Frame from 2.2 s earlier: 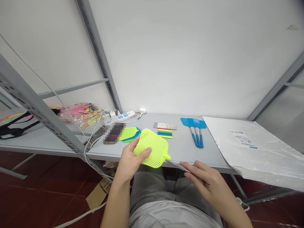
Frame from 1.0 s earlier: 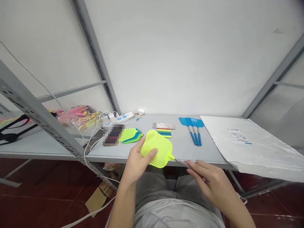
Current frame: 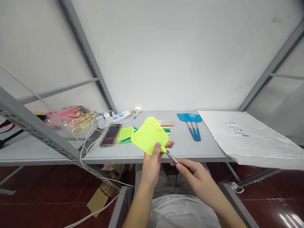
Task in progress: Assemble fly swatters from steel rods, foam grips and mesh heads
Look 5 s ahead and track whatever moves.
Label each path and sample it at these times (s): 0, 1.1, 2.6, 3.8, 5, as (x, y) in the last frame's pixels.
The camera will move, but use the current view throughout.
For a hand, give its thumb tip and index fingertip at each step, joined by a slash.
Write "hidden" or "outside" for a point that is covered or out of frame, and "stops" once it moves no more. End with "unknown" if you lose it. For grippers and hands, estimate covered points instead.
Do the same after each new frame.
yellow-green telescopic fly swatter: (170, 156) (160, 156) (158, 137) (137, 122) (145, 105)
left hand: (160, 143)/(168, 143) (145, 144)/(153, 146) (140, 126)/(148, 131) (127, 112)/(137, 120) (189, 137)/(199, 145)
right hand: (178, 165)/(169, 163) (183, 171)/(191, 185) (194, 154)/(198, 158) (213, 157)/(213, 160) (200, 162)/(199, 168)

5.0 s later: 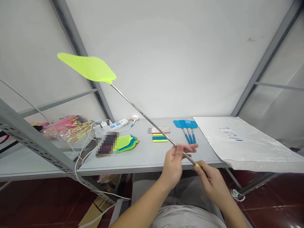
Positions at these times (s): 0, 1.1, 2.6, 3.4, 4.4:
yellow-green telescopic fly swatter: (142, 114) (148, 150) (190, 125) (188, 129) (186, 126)
left hand: (183, 144)/(192, 151) (105, 131)/(116, 130) (167, 141)/(168, 143) stops
right hand: (195, 168)/(195, 175) (190, 172)/(195, 180) (191, 127)/(192, 128) (189, 131)/(189, 132) (194, 136)/(193, 136)

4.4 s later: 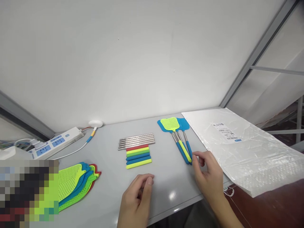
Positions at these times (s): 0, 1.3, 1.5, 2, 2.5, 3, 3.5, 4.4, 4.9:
yellow-green foam grip: (139, 163) (143, 172) (147, 175) (143, 172) (127, 171) (137, 172) (144, 168) (169, 158) (171, 161)
telescopic steel rod: (136, 136) (137, 139) (137, 139) (136, 137) (135, 126) (150, 130) (143, 141) (168, 151) (175, 151)
left hand: (153, 178)/(154, 178) (129, 190)/(130, 179) (136, 192)/(134, 180) (122, 189)/(128, 191) (116, 189)/(125, 190) (128, 190)/(138, 190) (140, 183)/(146, 184) (178, 156)/(170, 168) (179, 162)/(175, 170)
right hand: (194, 158)/(192, 155) (132, 138)/(134, 140) (133, 138)/(134, 139) (135, 138)/(136, 138) (121, 124)/(125, 120) (136, 129)/(140, 126) (129, 143)/(130, 141) (157, 126)/(158, 141) (166, 134)/(169, 151)

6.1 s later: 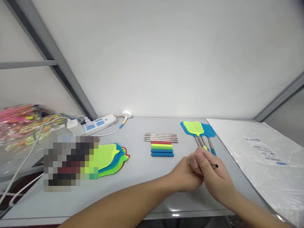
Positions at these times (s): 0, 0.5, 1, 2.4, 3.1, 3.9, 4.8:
yellow-green foam grip: hidden (197, 168) hidden hidden hidden hidden (223, 184)
telescopic steel rod: (213, 167) (210, 161) (184, 180) (176, 175) (174, 179) (176, 183) (179, 173)
yellow-green mesh swatter head: (104, 156) (104, 156) (104, 156) (154, 189) (150, 184) (153, 191) (150, 163)
left hand: (205, 176)/(208, 175) (205, 175)/(212, 170) (136, 165)/(140, 154) (168, 209)/(162, 176) (160, 203)/(164, 175) (162, 215)/(169, 188) (128, 162)/(125, 153)
right hand: (195, 154)/(197, 169) (200, 164)/(193, 163) (189, 191)/(182, 176) (184, 177)/(180, 172) (185, 180)/(179, 174) (186, 183)/(181, 179) (190, 177)/(185, 171)

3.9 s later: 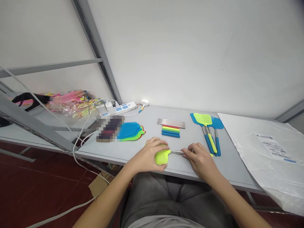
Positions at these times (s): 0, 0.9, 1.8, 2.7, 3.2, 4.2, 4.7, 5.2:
yellow-green foam grip: hidden (215, 157) (184, 148) (185, 152) hidden hidden hidden (199, 181)
telescopic steel rod: (177, 153) (181, 146) (170, 141) (170, 143) (176, 147) (186, 151) (179, 154) (178, 157)
yellow-green mesh swatter head: (160, 156) (159, 139) (145, 130) (144, 131) (148, 133) (161, 127) (155, 132) (158, 131)
left hand: (165, 166)/(171, 151) (146, 128)/(144, 124) (153, 131)/(158, 130) (155, 133)/(159, 133) (162, 135)/(172, 140) (177, 136)/(189, 150) (160, 139)/(174, 136) (165, 140)/(177, 144)
right hand: (185, 153)/(181, 151) (189, 150)/(186, 146) (187, 152)/(185, 152) (189, 155)/(184, 147) (182, 156)/(180, 148) (189, 156)/(185, 163) (182, 158)/(181, 165) (181, 155)/(181, 170)

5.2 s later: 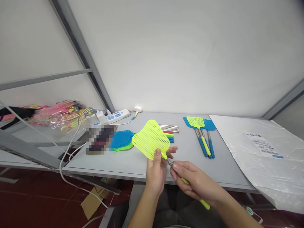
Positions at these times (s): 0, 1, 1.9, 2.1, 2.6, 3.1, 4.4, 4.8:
yellow-green foam grip: (192, 190) hidden (276, 215) (267, 199) outside outside (232, 167) (216, 166)
telescopic steel rod: (171, 165) (166, 180) (162, 164) (160, 150) (160, 144) (176, 140) (162, 140) (164, 138)
yellow-green mesh swatter head: (151, 139) (115, 155) (73, 133) (78, 120) (76, 108) (91, 104) (94, 114) (111, 104)
left hand: (157, 149)/(170, 152) (138, 167)/(148, 167) (111, 143)/(121, 146) (161, 150)/(174, 154) (134, 130)/(142, 134) (141, 124)/(150, 126) (179, 141)/(187, 147) (193, 146)/(197, 146)
right hand: (174, 163)/(175, 179) (181, 190)/(183, 196) (205, 184)/(211, 189) (202, 172)/(206, 174) (225, 177)/(231, 181) (262, 177)/(263, 178) (232, 170)/(230, 168) (217, 169)/(216, 173)

